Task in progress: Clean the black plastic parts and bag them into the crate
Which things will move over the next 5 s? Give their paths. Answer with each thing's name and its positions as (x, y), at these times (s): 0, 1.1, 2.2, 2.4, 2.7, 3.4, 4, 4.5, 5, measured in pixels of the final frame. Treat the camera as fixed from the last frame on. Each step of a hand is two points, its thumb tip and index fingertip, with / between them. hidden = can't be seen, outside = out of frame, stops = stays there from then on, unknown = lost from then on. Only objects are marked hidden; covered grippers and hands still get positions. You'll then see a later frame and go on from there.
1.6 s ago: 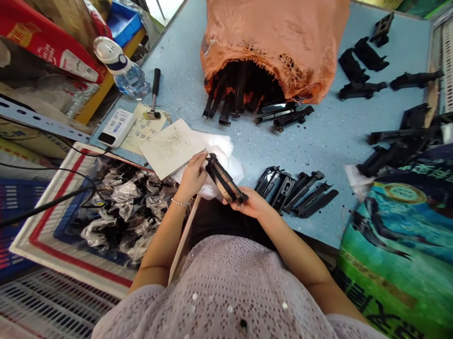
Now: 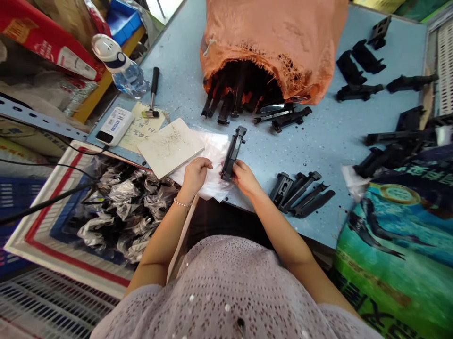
black plastic part pair: (281, 189) (268, 193) (237, 181) (233, 184) (212, 185) hidden hidden hidden hidden
black plastic part pair: (300, 189) (300, 189) (300, 189) (300, 189) (300, 189) (260, 176) (224, 140) (222, 169) (219, 180)
small clear plastic bag: hidden hidden (215, 170) (220, 174) (211, 183) hidden hidden hidden hidden
left hand: (202, 169)/(209, 167) (184, 210)/(175, 217) (202, 172)/(208, 154) (209, 186)/(220, 167) (204, 221)/(218, 210) (193, 186)/(191, 189) (208, 159)/(210, 157) (195, 164)/(204, 151) (199, 174)/(211, 155)
right hand: (225, 161)/(223, 163) (281, 187)/(269, 177) (241, 186)/(230, 189) (234, 185)/(229, 189) (237, 212)/(225, 201) (274, 179)/(269, 179) (223, 153)/(226, 157) (227, 180)/(229, 183) (222, 182)/(223, 186)

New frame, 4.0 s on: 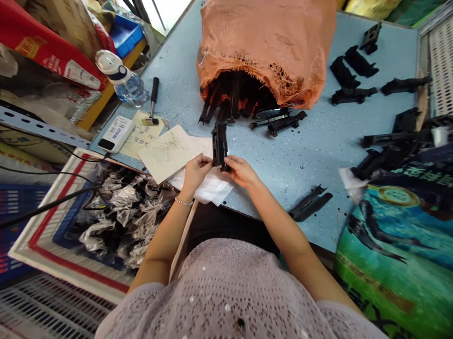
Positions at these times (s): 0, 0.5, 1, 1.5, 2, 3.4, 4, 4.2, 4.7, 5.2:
black plastic part pair: (220, 146) (219, 174) (216, 186) (193, 212) hidden hidden hidden hidden hidden hidden
black plastic part pair: (311, 204) (311, 204) (311, 204) (311, 204) (311, 204) (298, 193) (220, 175) (214, 172) (219, 174) (214, 177)
small clear plastic bag: (212, 181) (210, 175) (210, 179) (195, 206) hidden hidden hidden hidden hidden hidden
left hand: (206, 164)/(207, 162) (193, 169)/(202, 156) (197, 179)/(208, 161) (182, 228)/(195, 221) (183, 221)/(183, 223) (217, 173)/(212, 168) (195, 166)/(192, 166) (197, 167)/(190, 166) (184, 164)/(185, 163) (195, 174)/(207, 159)
right hand: (220, 158)/(223, 162) (224, 184)/(226, 188) (219, 187)/(221, 191) (219, 222)/(211, 215) (236, 205)/(231, 201) (288, 203)/(299, 193) (222, 176)/(217, 174) (222, 174)/(217, 172) (225, 176)/(221, 178) (215, 173)/(214, 168)

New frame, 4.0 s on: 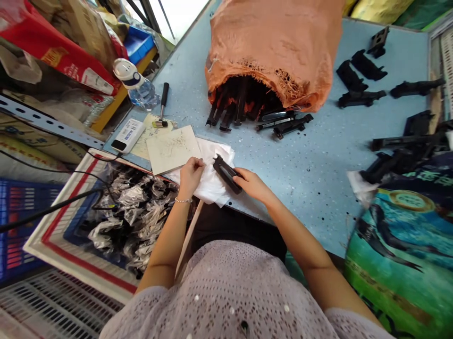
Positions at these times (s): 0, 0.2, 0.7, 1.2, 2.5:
small clear plastic bag: (212, 175) (212, 175) (210, 172) (215, 175) (127, 197)
left hand: (202, 166)/(198, 166) (203, 167)/(196, 167) (191, 164)/(192, 163) (201, 174)/(214, 159) (142, 195)/(143, 195)
right hand: (228, 177)/(223, 175) (228, 174)/(223, 172) (230, 177)/(226, 179) (220, 174)/(220, 169) (229, 204)/(225, 202)

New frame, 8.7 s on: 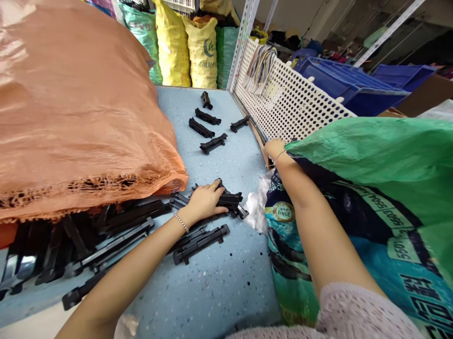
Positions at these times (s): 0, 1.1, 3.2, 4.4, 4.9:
black plastic part pair: hidden hidden (103, 311) (103, 311) (105, 300)
black plastic part pair: hidden hidden outside (218, 276) (218, 276)
left hand: (222, 210)/(219, 191) (170, 235)/(162, 214) outside/(126, 314) unknown
right hand: (258, 151)/(260, 147) (198, 190)/(204, 192) (154, 331)/(155, 319) outside (126, 286)/(129, 276)

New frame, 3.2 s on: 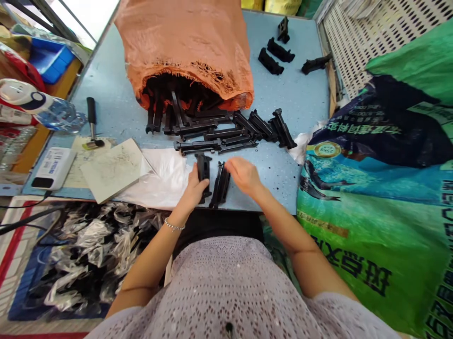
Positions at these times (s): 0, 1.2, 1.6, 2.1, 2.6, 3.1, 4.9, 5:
black plastic part pair: hidden hidden hidden (227, 138) (227, 138) (223, 141) (210, 177) (208, 176)
black plastic part pair: (198, 147) (198, 147) (196, 147) (203, 169) (196, 178) (217, 183) (225, 172) (225, 172)
black plastic part pair: (203, 175) (217, 187) (227, 190) (227, 190) (228, 189) (246, 175) stops
black plastic part pair: (220, 185) (260, 166) stops
right hand: (223, 166)/(220, 169) (207, 182)/(214, 185) (204, 149)/(205, 147) (205, 150)/(209, 159) (219, 189)/(220, 184) (229, 137)/(221, 132) (215, 202)/(215, 181) (213, 200)/(212, 185)

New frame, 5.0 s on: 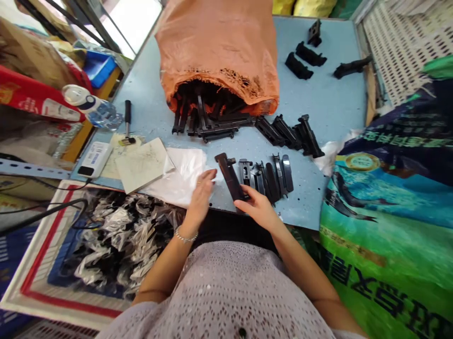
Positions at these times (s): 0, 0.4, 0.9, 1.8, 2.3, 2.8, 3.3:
black plastic part pair: (231, 179) (210, 173) (203, 166) (193, 182) (175, 192) hidden hidden
black plastic part pair: (246, 175) (246, 175) (246, 175) (246, 175) (246, 175) (235, 178) (221, 155)
small clear plastic bag: hidden (185, 171) (191, 179) (195, 176) (178, 189) hidden hidden
left hand: (204, 180)/(209, 171) (208, 182)/(205, 172) (186, 175)/(184, 176) (180, 180)/(182, 162) (178, 233)/(189, 218) (116, 234)/(104, 244) (190, 168)/(189, 171)
right hand: (230, 203)/(230, 187) (219, 194)/(217, 185) (216, 182)/(212, 179) (215, 193)/(206, 200) (196, 226)/(188, 211) (238, 166)/(226, 165) (218, 164)/(215, 166)

